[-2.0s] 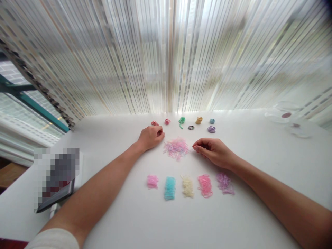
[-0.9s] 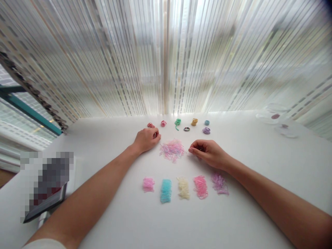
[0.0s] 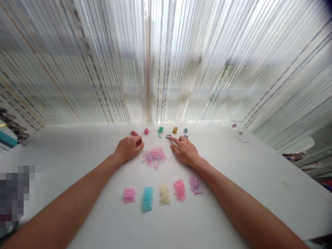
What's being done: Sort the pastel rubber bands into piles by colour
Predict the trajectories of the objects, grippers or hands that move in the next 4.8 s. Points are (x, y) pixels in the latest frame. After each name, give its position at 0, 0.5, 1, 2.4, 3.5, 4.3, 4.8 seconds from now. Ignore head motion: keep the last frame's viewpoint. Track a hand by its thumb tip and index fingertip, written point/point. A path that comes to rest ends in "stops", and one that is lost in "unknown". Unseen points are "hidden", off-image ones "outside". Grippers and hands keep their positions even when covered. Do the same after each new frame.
dark hair tie: (169, 136) (169, 136) (168, 139) (293, 201) (293, 201) (293, 201) hidden
right hand: (172, 145)/(170, 138) (174, 142)/(173, 136) (170, 139)/(170, 141) (171, 142)/(173, 145) (178, 157)/(179, 158) (178, 153)/(180, 156) (178, 158)/(179, 160)

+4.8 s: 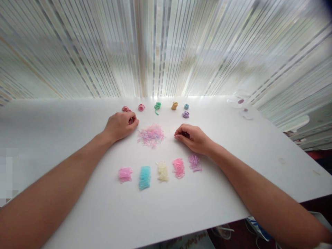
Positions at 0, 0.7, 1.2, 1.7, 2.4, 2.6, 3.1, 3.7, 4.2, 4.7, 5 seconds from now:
light pink rubber band: (169, 138) (171, 140) (172, 139) (171, 142) (171, 140) (172, 141) (173, 141) (173, 140) (173, 140) (172, 146) (172, 152)
right hand: (177, 136)/(177, 138) (175, 138)/(174, 140) (176, 137)/(175, 139) (175, 138)/(175, 141) (177, 139)/(174, 140) (176, 139)/(175, 141) (177, 137)/(177, 140) (178, 136)/(177, 139) (178, 137)/(177, 139) (176, 142)/(177, 146) (176, 149)/(177, 153)

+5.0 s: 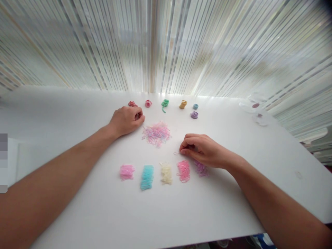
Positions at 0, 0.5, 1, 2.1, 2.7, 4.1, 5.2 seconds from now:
light pink rubber band: (177, 152) (177, 153) (177, 154) (156, 162) (129, 173) hidden hidden
right hand: (182, 150)/(182, 154) (184, 153)/(183, 155) (182, 150)/(184, 155) (160, 158)/(161, 165) (134, 172)/(133, 175) (170, 125)/(174, 129) (174, 136)/(174, 137)

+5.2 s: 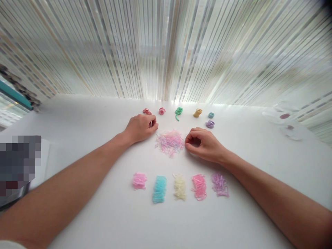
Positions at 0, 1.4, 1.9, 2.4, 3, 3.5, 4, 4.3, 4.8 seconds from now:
lilac rubber band: hidden (184, 151) (183, 153) (185, 152) (184, 153) (185, 151) (206, 145) (228, 179) (227, 190)
right hand: (188, 146)/(188, 147) (191, 154)/(189, 153) (190, 154)/(187, 157) (188, 154)/(190, 154) (189, 154)/(189, 154) (189, 154)/(189, 153) (208, 150)/(212, 148) (233, 180)/(237, 182) (236, 193)/(234, 199)

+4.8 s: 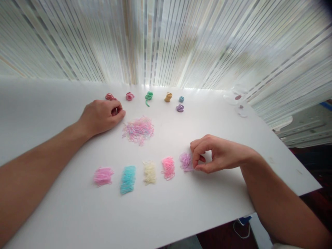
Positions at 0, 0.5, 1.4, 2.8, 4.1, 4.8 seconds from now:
coral pink rubber band: hidden hidden hidden hidden (145, 142) (169, 157)
right hand: (198, 168)/(196, 173) (199, 164)/(196, 169) (163, 122)/(166, 125) (146, 151)/(143, 156) (152, 140)/(151, 143) (177, 154)/(177, 159)

